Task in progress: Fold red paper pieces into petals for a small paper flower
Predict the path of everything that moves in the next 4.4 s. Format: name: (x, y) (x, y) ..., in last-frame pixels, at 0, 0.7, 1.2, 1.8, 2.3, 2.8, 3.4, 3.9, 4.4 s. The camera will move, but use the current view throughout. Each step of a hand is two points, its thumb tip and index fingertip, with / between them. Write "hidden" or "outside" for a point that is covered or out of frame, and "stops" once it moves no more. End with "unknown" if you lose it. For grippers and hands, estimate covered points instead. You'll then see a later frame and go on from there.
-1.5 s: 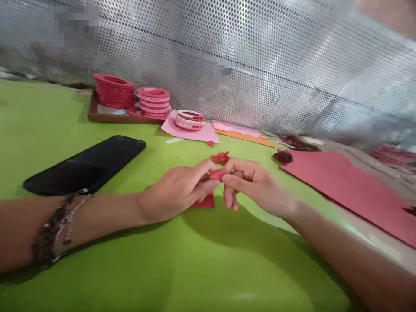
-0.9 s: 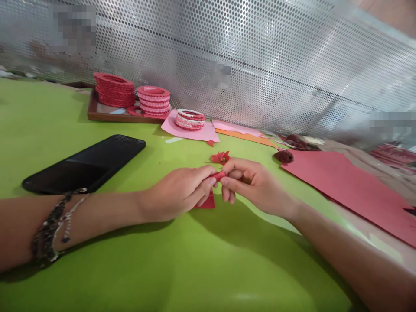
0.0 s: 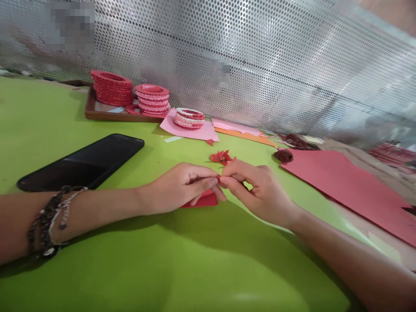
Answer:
small folded red paper petal: (218, 178) (220, 173) (231, 140) hidden hidden hidden hidden hidden hidden
red paper piece: hidden hidden (200, 188) (197, 179) (216, 174) (212, 165) (218, 181) (217, 175) (216, 178)
left hand: (217, 183)/(224, 198) (214, 174)/(214, 194) (202, 149)/(209, 165) (201, 149)/(204, 162) (213, 164)/(215, 169) (220, 180)/(216, 157) (218, 181)/(213, 186) (213, 173)/(206, 186) (213, 175)/(208, 191)
right hand: (222, 178)/(222, 187) (227, 177)/(224, 179) (237, 156)/(236, 135) (210, 184)/(205, 186) (224, 169)/(218, 176) (226, 171)/(220, 172) (219, 172)/(221, 162) (220, 168)/(220, 177) (222, 164)/(222, 178)

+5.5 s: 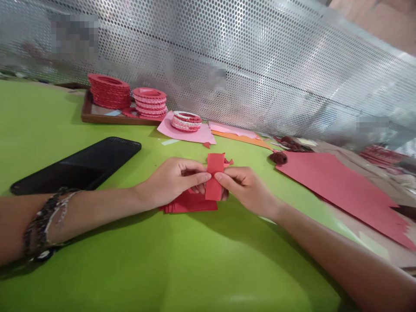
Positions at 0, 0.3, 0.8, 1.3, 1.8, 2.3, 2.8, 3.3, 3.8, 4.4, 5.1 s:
red paper piece: (214, 177) (213, 173) (210, 164) (210, 175) (217, 179) (218, 179) (217, 178) (217, 170) (218, 169) (214, 185) (214, 181)
left hand: (210, 178)/(211, 186) (209, 174)/(209, 183) (206, 167)/(208, 175) (208, 167)/(207, 175) (210, 177)/(210, 192) (212, 180)/(202, 198) (211, 176)/(203, 195) (209, 171)/(204, 188) (208, 171)/(203, 189) (212, 179)/(210, 202) (212, 180)/(211, 201)
right hand: (213, 176)/(221, 196) (211, 178)/(219, 199) (226, 167)/(213, 162) (219, 179)/(217, 187) (216, 172)/(224, 184) (223, 177)/(228, 184) (218, 173)/(228, 177) (218, 164)/(219, 171) (222, 162)/(225, 179) (216, 174)/(219, 187) (218, 174)/(226, 191)

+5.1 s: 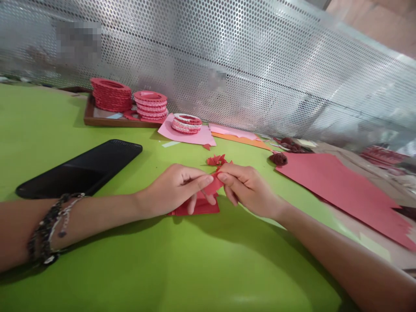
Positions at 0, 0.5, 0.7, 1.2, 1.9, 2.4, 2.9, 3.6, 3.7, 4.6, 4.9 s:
red paper piece: (214, 183) (220, 178) (216, 180) (204, 172) (204, 173) (208, 168) (217, 187) (208, 186) (208, 186) (209, 193) (209, 185)
left hand: (212, 182)/(211, 202) (214, 180)/(215, 194) (215, 178)/(215, 190) (210, 173)/(205, 175) (217, 184)/(213, 176) (212, 178)/(215, 176) (214, 188)/(210, 193) (209, 173)/(204, 187) (210, 172)/(204, 187) (213, 183)/(208, 194) (209, 174)/(206, 187)
right hand: (218, 175)/(226, 193) (211, 185)/(210, 175) (203, 195)/(207, 172) (222, 179)/(212, 186) (216, 175)/(221, 174) (212, 181)/(219, 188) (212, 179)/(212, 174) (222, 183)/(215, 190) (223, 182)/(215, 191) (211, 190)/(222, 203) (209, 195)/(209, 179)

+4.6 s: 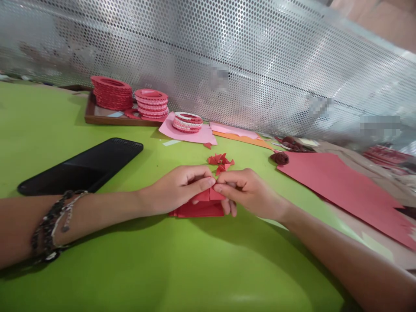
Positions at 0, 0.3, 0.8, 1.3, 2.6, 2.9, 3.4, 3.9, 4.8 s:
red paper piece: (211, 192) (211, 184) (214, 170) (209, 177) (209, 177) (207, 177) (208, 169) (209, 175) (209, 173)
left hand: (214, 182)/(209, 193) (210, 174)/(208, 186) (220, 185)/(211, 198) (213, 181)/(197, 211) (213, 184)/(206, 205) (214, 183)/(204, 208) (212, 173)/(209, 196) (210, 173)/(209, 187) (216, 175)/(203, 189)
right hand: (212, 189)/(223, 202) (211, 194)/(211, 179) (219, 174)/(224, 181) (226, 170)/(224, 179) (221, 174)/(222, 183) (214, 175)/(220, 184) (220, 174)/(223, 177) (222, 179)/(223, 184) (231, 193)/(220, 188)

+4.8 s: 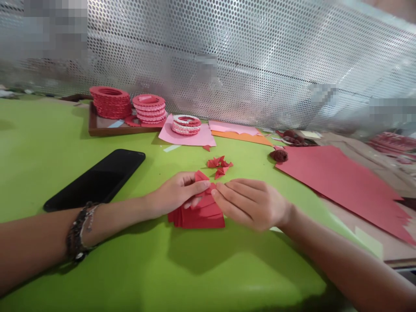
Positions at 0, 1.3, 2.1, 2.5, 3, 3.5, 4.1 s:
red paper piece: (205, 184) (207, 203) (213, 196) (211, 197) (210, 192) (211, 193) (209, 189)
left hand: (212, 184)/(201, 197) (213, 211)/(206, 220) (216, 193)/(206, 204) (214, 196)/(206, 206) (212, 188)/(207, 198) (212, 190)/(208, 201) (217, 197)/(212, 203)
right hand: (223, 204)/(214, 198) (212, 198)/(219, 200) (225, 205)/(223, 200) (217, 203)/(219, 197) (217, 199)/(215, 198) (214, 198)/(215, 200) (216, 189)/(217, 193)

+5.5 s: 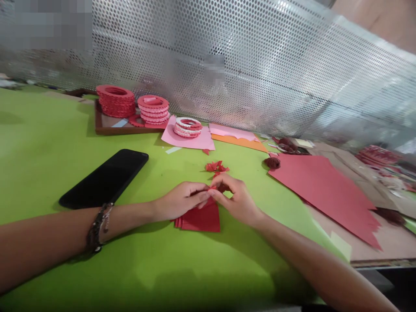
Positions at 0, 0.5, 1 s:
right hand: (209, 190)/(211, 191) (210, 189)/(214, 199) (208, 197)/(208, 207)

